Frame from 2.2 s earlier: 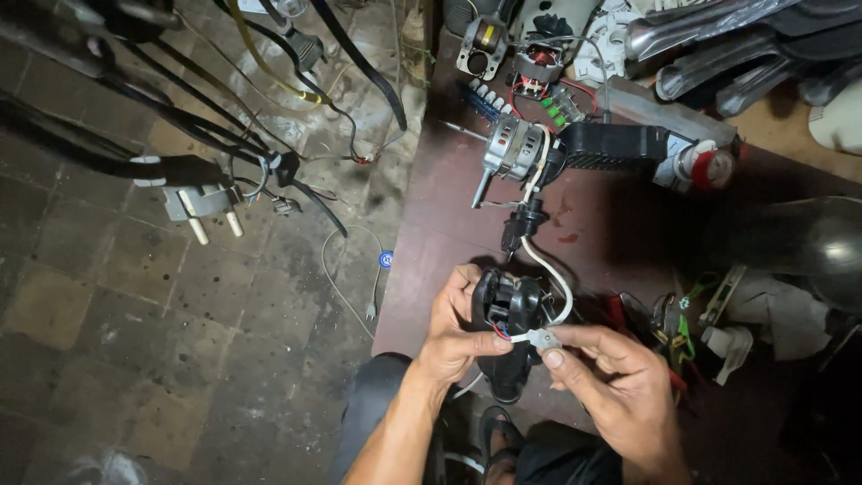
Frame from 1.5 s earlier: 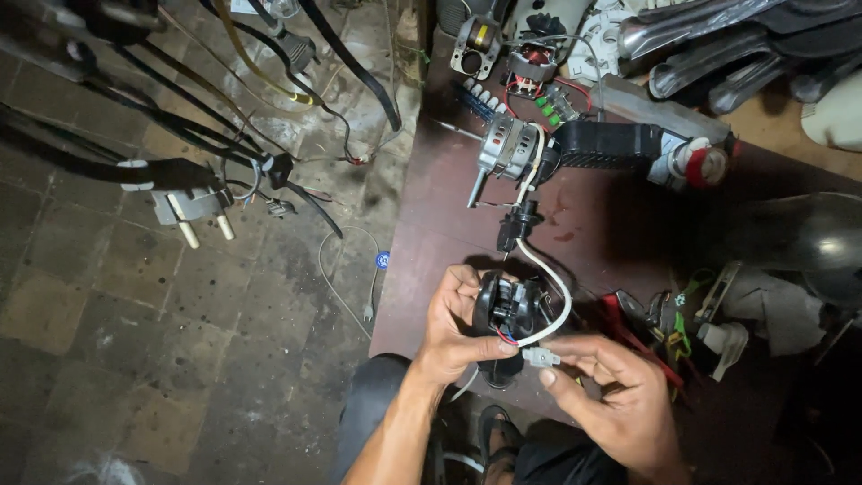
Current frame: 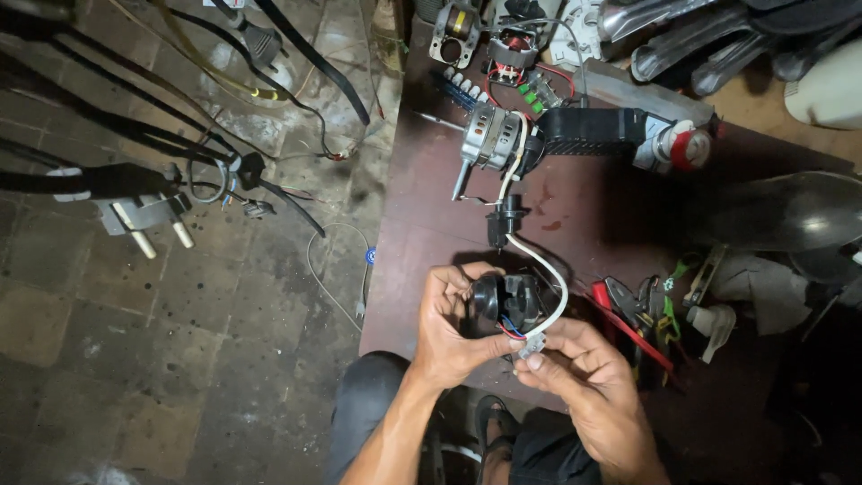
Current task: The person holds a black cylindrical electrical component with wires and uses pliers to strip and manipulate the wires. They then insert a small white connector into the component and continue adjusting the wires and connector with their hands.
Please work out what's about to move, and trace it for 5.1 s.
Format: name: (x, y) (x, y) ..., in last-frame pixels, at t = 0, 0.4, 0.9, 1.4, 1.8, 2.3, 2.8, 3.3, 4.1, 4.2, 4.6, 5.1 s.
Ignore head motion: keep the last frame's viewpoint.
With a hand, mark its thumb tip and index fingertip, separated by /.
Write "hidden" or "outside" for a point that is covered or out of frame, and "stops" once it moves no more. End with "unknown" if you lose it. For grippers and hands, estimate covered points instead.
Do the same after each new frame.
small grey-white connector: (532, 346) (532, 342) (536, 341) (547, 348) (551, 346) (547, 339) (548, 339) (542, 348) (541, 345) (542, 345) (541, 338) (523, 320)
right hand: (529, 362)/(534, 329) (538, 363)/(537, 328) (528, 363)/(534, 328) (542, 370)/(543, 326) (551, 368)/(552, 331) (550, 359)/(551, 329) (549, 359)/(549, 333) (545, 365)/(542, 337) (538, 365)/(541, 333) (535, 366)/(542, 335) (552, 350)/(546, 331) (542, 337)/(530, 312)

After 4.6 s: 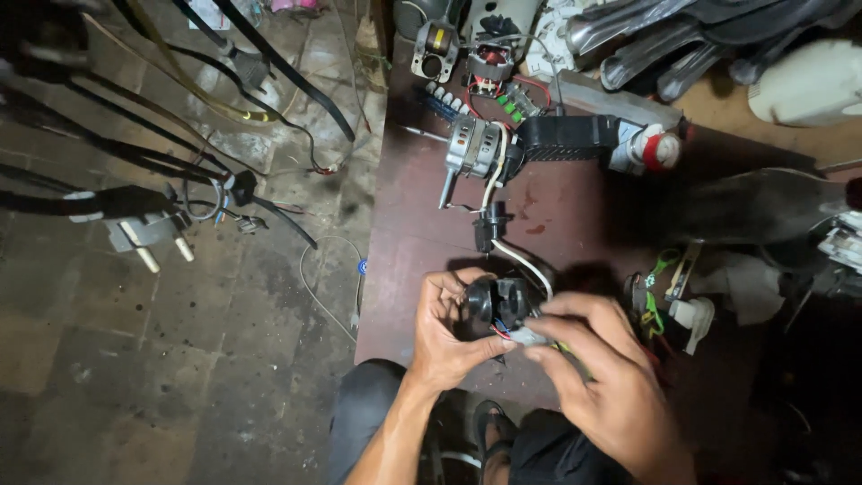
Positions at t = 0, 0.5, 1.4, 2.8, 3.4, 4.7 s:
black plastic fan housing with wires: (496, 307) (480, 307) (486, 312) (502, 314) (494, 320) (481, 326)
small grey-white connector: (527, 334) (509, 318) hidden (564, 318) (550, 295) (500, 289)
right hand: (537, 345)/(531, 327) (528, 334)/(516, 311) (530, 318)/(524, 299) (569, 332)/(557, 305) (553, 313)/(550, 285) (501, 295)/(493, 283)

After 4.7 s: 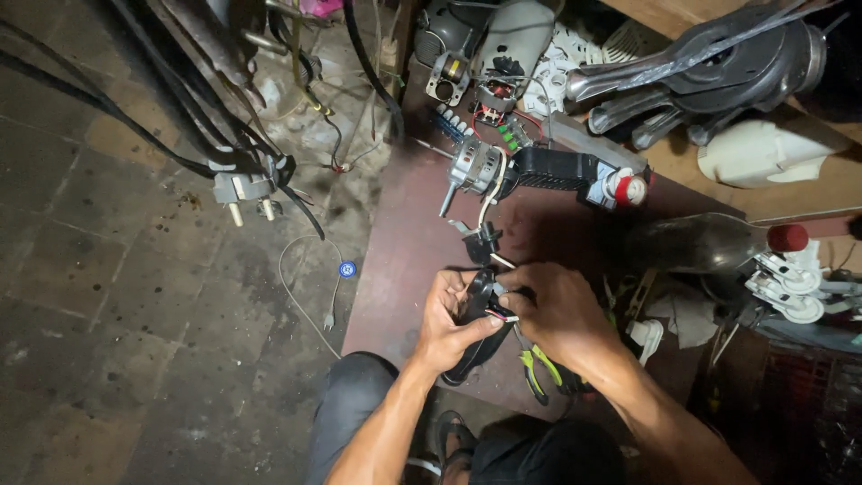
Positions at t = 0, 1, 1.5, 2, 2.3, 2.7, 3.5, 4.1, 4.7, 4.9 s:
black plastic fan housing with wires: (478, 321) (479, 319) (484, 325) (488, 326) (491, 326) (492, 327) (499, 334) stops
small grey-white connector: (500, 288) (502, 296) hidden hidden hidden hidden hidden (501, 305) stops
left hand: (499, 323)/(459, 291) (507, 329)/(465, 291) (505, 334)/(475, 295) (507, 333)/(478, 295) (511, 337)/(481, 296) stops
right hand: (501, 293)/(493, 282) (505, 302)/(502, 295) (505, 310)/(500, 298) (512, 311)/(505, 297) (508, 315)/(505, 300) (510, 320)/(510, 305) (510, 318)/(520, 295) (507, 319)/(507, 311) (510, 313)/(513, 302) (514, 317)/(523, 302)

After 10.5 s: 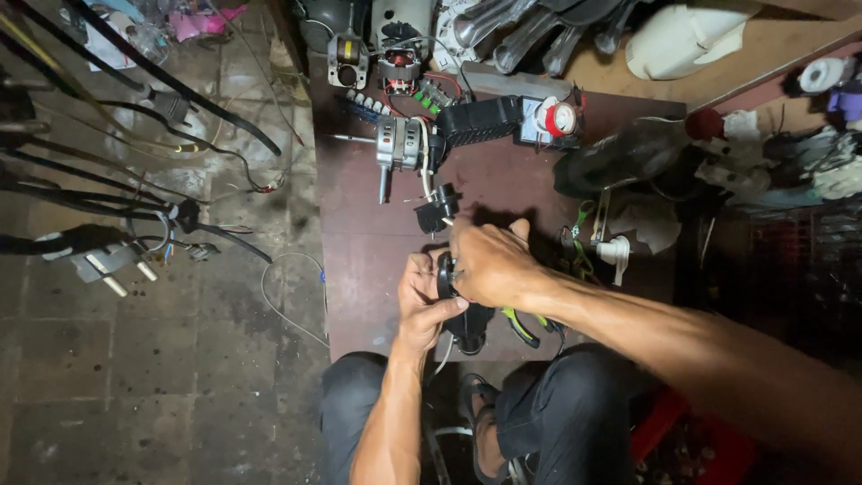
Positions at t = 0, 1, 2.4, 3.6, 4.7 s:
black plastic fan housing with wires: (461, 306) (465, 305) (461, 288) (459, 291) (459, 298)
small grey-white connector: hidden hidden (491, 273) (481, 299) (466, 271)
right hand: (460, 283)/(458, 266) (469, 273)/(464, 266) (496, 287)/(479, 258) (480, 308)/(476, 294) (471, 287)/(467, 268)

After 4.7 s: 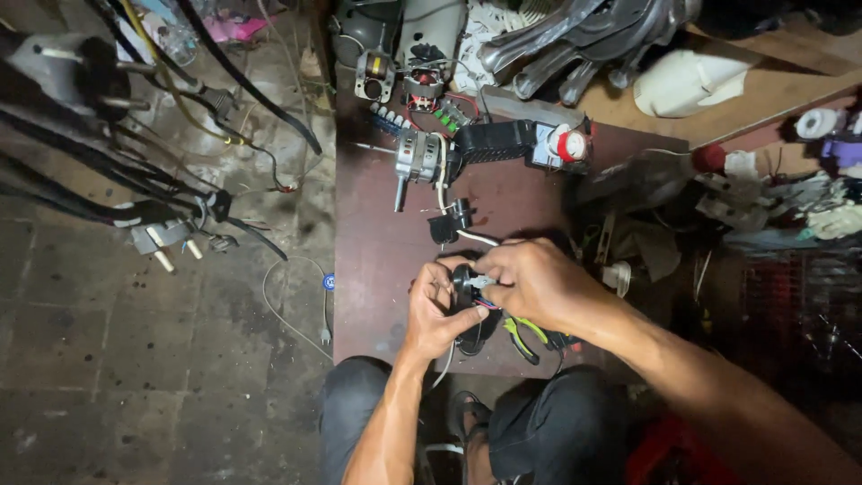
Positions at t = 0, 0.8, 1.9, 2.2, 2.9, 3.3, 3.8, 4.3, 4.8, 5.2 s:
small grey-white connector: (482, 282) (468, 273) (469, 275) (465, 274) (463, 263) (451, 263) (445, 259) (448, 266) (447, 265) (450, 277)
left hand: (488, 312)/(445, 286) (481, 308)/(440, 282) (481, 307)/(438, 279) (473, 306)/(435, 280) (465, 295)/(442, 268) (457, 291)/(433, 267) (456, 292)/(426, 268) (458, 296)/(426, 272) stops
right hand: (485, 297)/(483, 279) (475, 291)/(485, 283) (477, 288)/(471, 273) (472, 287)/(465, 272) (470, 271)/(463, 261) (456, 271)/(449, 263) (451, 268)/(446, 258) (455, 276)/(445, 264) (450, 275)/(445, 264) (460, 286)/(448, 274)

